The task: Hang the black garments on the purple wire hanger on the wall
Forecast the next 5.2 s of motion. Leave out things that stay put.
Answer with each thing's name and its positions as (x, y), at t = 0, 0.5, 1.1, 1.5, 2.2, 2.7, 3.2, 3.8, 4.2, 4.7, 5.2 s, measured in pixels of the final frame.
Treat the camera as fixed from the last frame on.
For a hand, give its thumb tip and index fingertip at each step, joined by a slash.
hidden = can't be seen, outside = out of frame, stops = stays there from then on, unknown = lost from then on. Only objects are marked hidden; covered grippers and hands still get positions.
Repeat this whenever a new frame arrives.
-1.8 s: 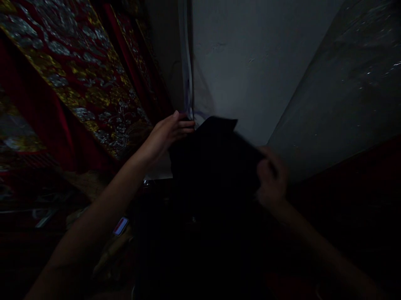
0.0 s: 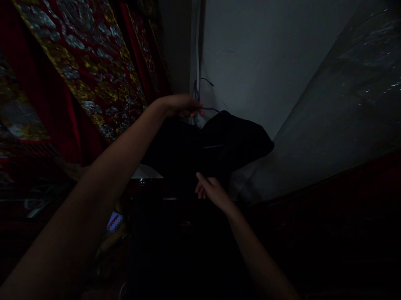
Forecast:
black garment: (200, 167) (194, 167) (191, 168) (197, 165) (194, 166) (195, 172) (191, 177) (193, 209) (197, 216) (192, 205) (181, 197)
purple wire hanger: (202, 115) (197, 117) (194, 120) stops
left hand: (203, 105)/(201, 115) (203, 110)/(194, 122) (193, 129)/(193, 118) (192, 194)/(195, 188) (197, 194)/(198, 195) (196, 136)/(199, 138) (149, 163)/(149, 169) (198, 171)/(199, 172) (196, 196)/(197, 198) (171, 183)/(168, 181) (160, 161)/(158, 165)
right hand: (196, 174)/(195, 193) (204, 162)/(199, 176) (198, 185)/(199, 195) (193, 189)/(192, 200) (199, 134)/(198, 144) (197, 138)/(197, 150) (194, 177)/(193, 187) (191, 179)/(190, 171) (206, 179)/(206, 185) (222, 156)/(220, 153) (210, 140)/(210, 145)

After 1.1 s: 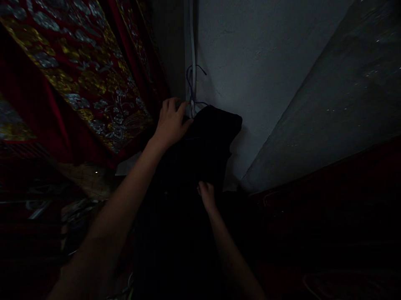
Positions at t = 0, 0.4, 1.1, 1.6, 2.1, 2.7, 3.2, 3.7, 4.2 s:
black garment: (191, 163) (197, 159) (193, 161) (194, 166) (191, 172) (194, 203) (199, 210) (193, 199) (182, 192)
left hand: (191, 122)/(190, 110) (193, 188)/(196, 182) (198, 187)/(199, 188) (195, 129)/(198, 130) (148, 159)/(147, 166) (198, 165)/(199, 166) (197, 190)/(198, 192) (171, 178)/(168, 176) (158, 156)/(156, 160)
right hand: (199, 179)/(200, 189) (194, 183)/(193, 194) (197, 127)/(197, 137) (196, 130)/(196, 143) (194, 171)/(194, 182) (191, 174)/(190, 165) (207, 173)/(207, 179) (222, 148)/(220, 145) (209, 132)/(210, 137)

